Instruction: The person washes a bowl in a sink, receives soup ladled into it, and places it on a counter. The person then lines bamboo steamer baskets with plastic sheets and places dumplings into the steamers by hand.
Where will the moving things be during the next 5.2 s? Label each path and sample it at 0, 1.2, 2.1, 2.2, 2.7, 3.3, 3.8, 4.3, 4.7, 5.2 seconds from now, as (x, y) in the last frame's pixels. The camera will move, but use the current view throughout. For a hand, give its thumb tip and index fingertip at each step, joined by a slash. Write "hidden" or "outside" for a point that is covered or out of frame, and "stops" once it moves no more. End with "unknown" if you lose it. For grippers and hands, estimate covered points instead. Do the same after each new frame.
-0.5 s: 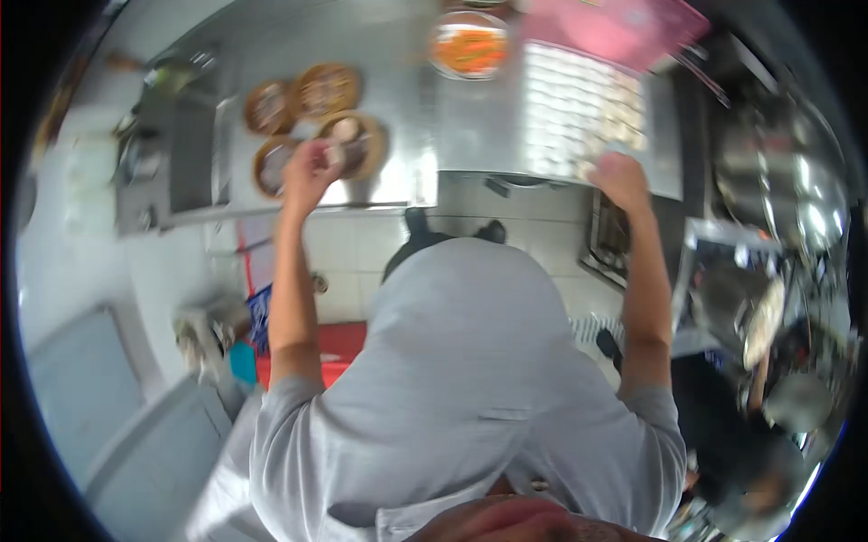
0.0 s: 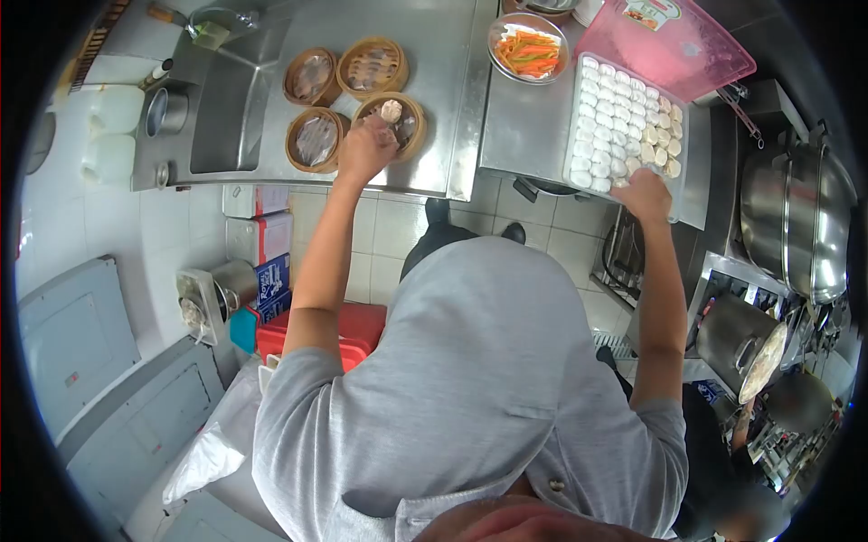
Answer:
bamboo steamer basket with plastic liner: (372, 68) (372, 68) (372, 68) (372, 68) (372, 68) (386, 61) (401, 57) (374, 113) (387, 116) (387, 116)
pleated dumpling: hidden (445, 165) (401, 127) (402, 127) (403, 125) (403, 125) (403, 125) hidden hidden hidden
pleated dumpling: hidden hidden (667, 173) (666, 175) (671, 189) (603, 192) (594, 197) (578, 185) (559, 183) (549, 189)
left hand: (392, 144)/(382, 126) (451, 174)/(455, 152) (403, 130)/(402, 116) (403, 129)/(405, 115) (391, 112)/(388, 103) (364, 77)/(360, 80) (379, 82)/(379, 70) (360, 158)/(355, 143) (373, 158)/(363, 122) (533, 182)/(548, 173)
right hand: (616, 191)/(636, 186) (623, 173)/(638, 153) (669, 182)/(674, 165) (668, 184)/(672, 168) (666, 192)/(678, 179) (595, 202)/(606, 182) (588, 206)/(599, 187) (573, 195)/(584, 174) (554, 194)/(564, 174) (552, 220)/(568, 186)

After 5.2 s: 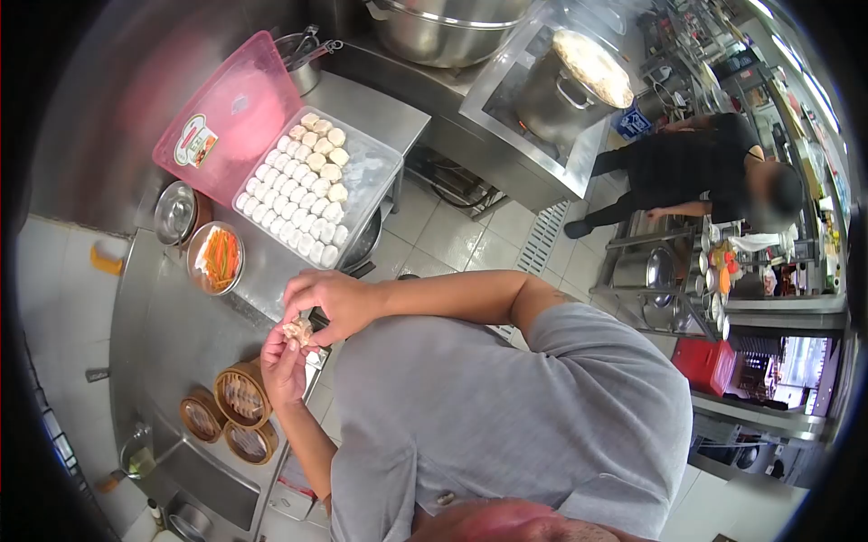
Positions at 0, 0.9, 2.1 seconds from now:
pleated dumpling: (297, 332) (226, 408) (225, 393)
left hand: (291, 339)/(293, 318) (239, 409)/(217, 400) (232, 395)/(213, 390)
right hand: (316, 344)/(291, 324) (363, 225)/(362, 209) (341, 206)/(338, 189)

